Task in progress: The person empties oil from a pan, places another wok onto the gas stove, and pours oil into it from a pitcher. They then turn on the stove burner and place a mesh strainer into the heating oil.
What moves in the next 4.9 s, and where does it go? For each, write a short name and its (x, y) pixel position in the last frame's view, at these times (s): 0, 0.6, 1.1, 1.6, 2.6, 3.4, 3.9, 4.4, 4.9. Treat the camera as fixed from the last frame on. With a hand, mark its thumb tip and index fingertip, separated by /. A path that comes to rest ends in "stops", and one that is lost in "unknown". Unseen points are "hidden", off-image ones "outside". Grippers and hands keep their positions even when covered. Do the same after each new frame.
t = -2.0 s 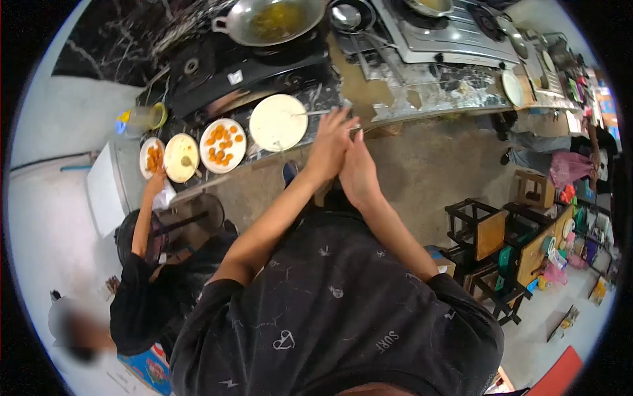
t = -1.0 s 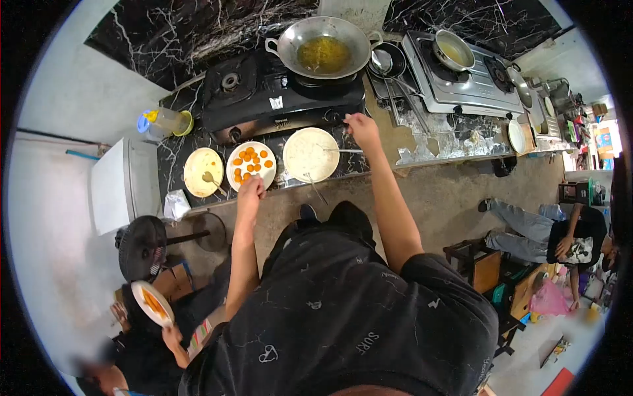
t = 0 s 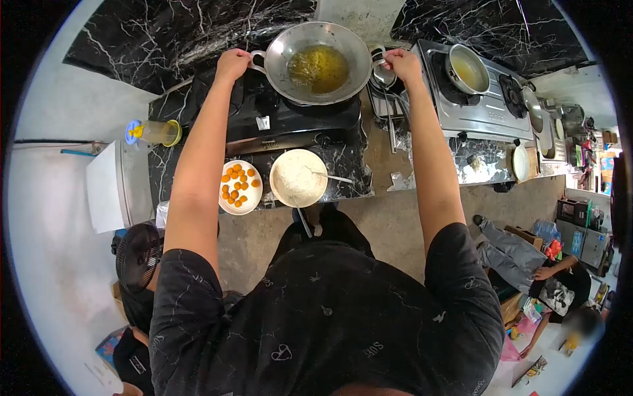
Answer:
left hand: (252, 57)/(250, 59) (249, 57)/(249, 59) (242, 132)/(240, 149) (255, 213)/(257, 223) (246, 242)/(251, 248) (246, 249)/(250, 256) (222, 261)/(225, 258) (229, 260)/(233, 263) (236, 245)/(240, 247)
right hand: (384, 54)/(384, 56) (383, 55)/(383, 57) (337, 150)/(345, 152) (317, 140)/(328, 145) (321, 149)/(327, 144) (314, 151)/(323, 145) (268, 238)/(271, 234) (260, 276)/(262, 275) (313, 153)/(321, 148)

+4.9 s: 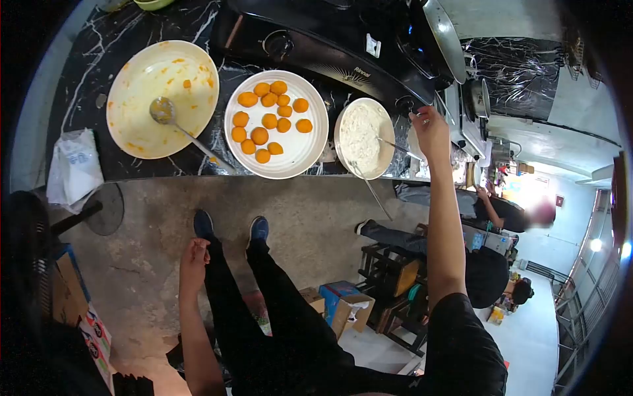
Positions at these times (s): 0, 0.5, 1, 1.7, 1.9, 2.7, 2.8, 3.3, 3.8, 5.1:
left hand: (202, 243)/(208, 247) (212, 238)/(217, 241) (215, 234)/(220, 238) (219, 231)/(223, 236) (224, 232)/(227, 236) (214, 233)/(218, 238) (214, 232)/(218, 238) (226, 241)/(231, 246) (287, 246)/(294, 245) (222, 255)/(227, 260)
right hand: (414, 116)/(422, 114) (407, 113)/(412, 109) (408, 108)/(408, 115) (405, 110)/(411, 113) (408, 110)/(411, 109) (406, 113)/(414, 109) (406, 113)/(414, 108) (404, 222)/(400, 228) (291, 258)/(287, 254) (412, 115)/(423, 113)

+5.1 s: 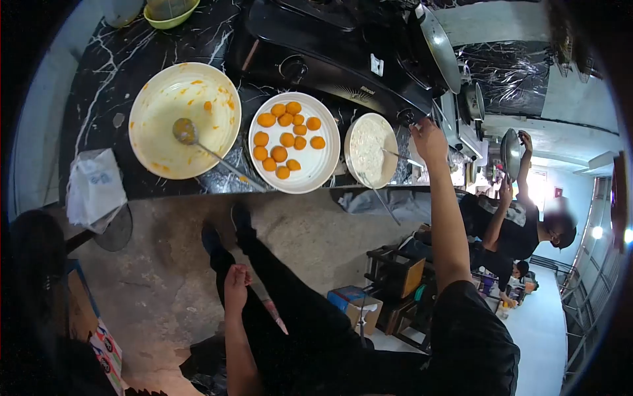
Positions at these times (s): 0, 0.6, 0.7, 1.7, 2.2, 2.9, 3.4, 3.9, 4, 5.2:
left hand: (241, 266)/(246, 270) (224, 252)/(231, 254) (224, 251)/(231, 253) (134, 357)/(145, 362) (142, 390)/(151, 389) outside/(177, 389) outside/(196, 372) outside outside (209, 385)/(225, 368)
right hand: (413, 126)/(422, 123) (408, 117)/(406, 127) (408, 118)/(407, 127) (311, 293)/(313, 291) (299, 339)/(298, 335) (257, 366)/(258, 356) outside outside outside outside

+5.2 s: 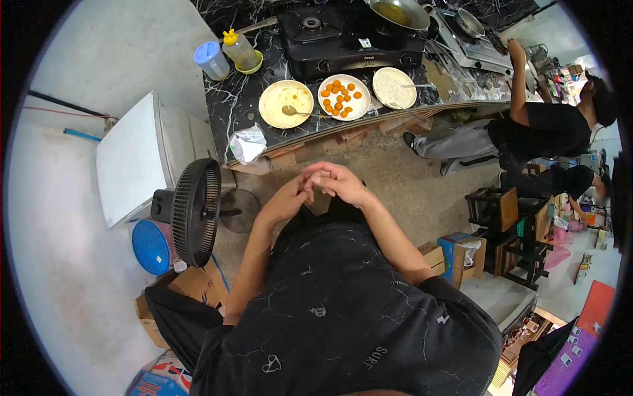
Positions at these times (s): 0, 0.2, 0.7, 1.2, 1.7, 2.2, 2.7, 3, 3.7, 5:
left hand: (307, 192)/(317, 184) (310, 192)/(317, 188) (331, 175)/(335, 176) (352, 172)/(353, 171) (342, 172)/(345, 172) (348, 179)/(350, 180) (340, 192)/(341, 192) (339, 190)/(340, 191) (340, 189)/(340, 191) (301, 155)/(304, 152)
right hand: (315, 179)/(307, 172) (353, 156)/(347, 158) (419, 68)/(422, 72) (405, 60)/(412, 65) (403, 60)/(411, 62) (403, 64)/(408, 64) (402, 70)/(405, 63) (407, 71)/(408, 65) (402, 68)/(405, 61) (324, 84)/(313, 88)

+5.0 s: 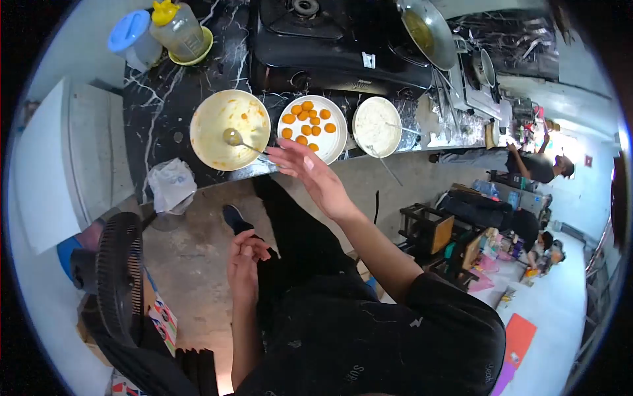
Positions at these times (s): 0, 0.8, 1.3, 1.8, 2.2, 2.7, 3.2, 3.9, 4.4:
two-handled steel wok with oil: (427, 33) (427, 33) (427, 33) (427, 33) (427, 33) (427, 33) (424, 29) (393, 8) outside
left hand: (251, 244)/(254, 232) (179, 154)/(182, 183) (170, 149)/(171, 174) (160, 151)/(168, 176) (250, 79)/(240, 96) outside (400, 0)/(391, 1) outside outside
right hand: (308, 157)/(284, 142) (391, 82)/(392, 87) (400, 96)/(411, 96) (414, 100)/(413, 110) (484, 104)/(480, 111) (465, 45)/(459, 48) (460, 46)/(458, 48) (450, 26)/(446, 28) outside

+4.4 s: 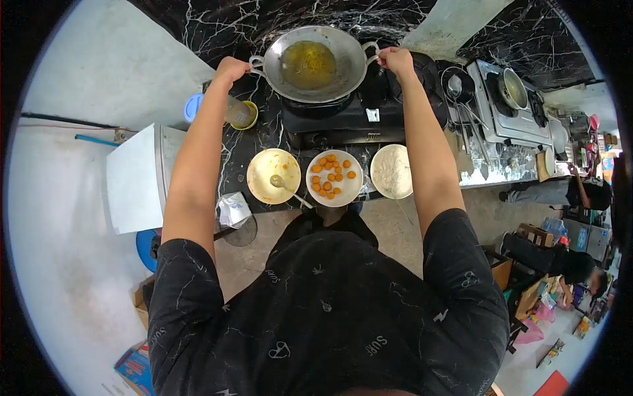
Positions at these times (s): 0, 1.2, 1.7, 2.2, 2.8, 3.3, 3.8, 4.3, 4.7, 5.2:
left hand: (249, 68)/(247, 71) (248, 71)/(247, 75) (254, 105)/(255, 124) (316, 222)/(314, 237) (280, 259)/(282, 269) (272, 258)/(275, 266) (303, 252)/(304, 260) (293, 265)/(294, 272) (289, 269)/(290, 275) (286, 270)/(287, 274)
right hand: (377, 52)/(377, 55) (375, 57)/(376, 60) (396, 92)/(398, 104) (329, 152)/(335, 151) (317, 144)/(325, 145) (316, 144)/(327, 146) (317, 144)/(325, 142) (321, 147)/(322, 142) (318, 156)/(318, 148) (314, 156)/(317, 151)

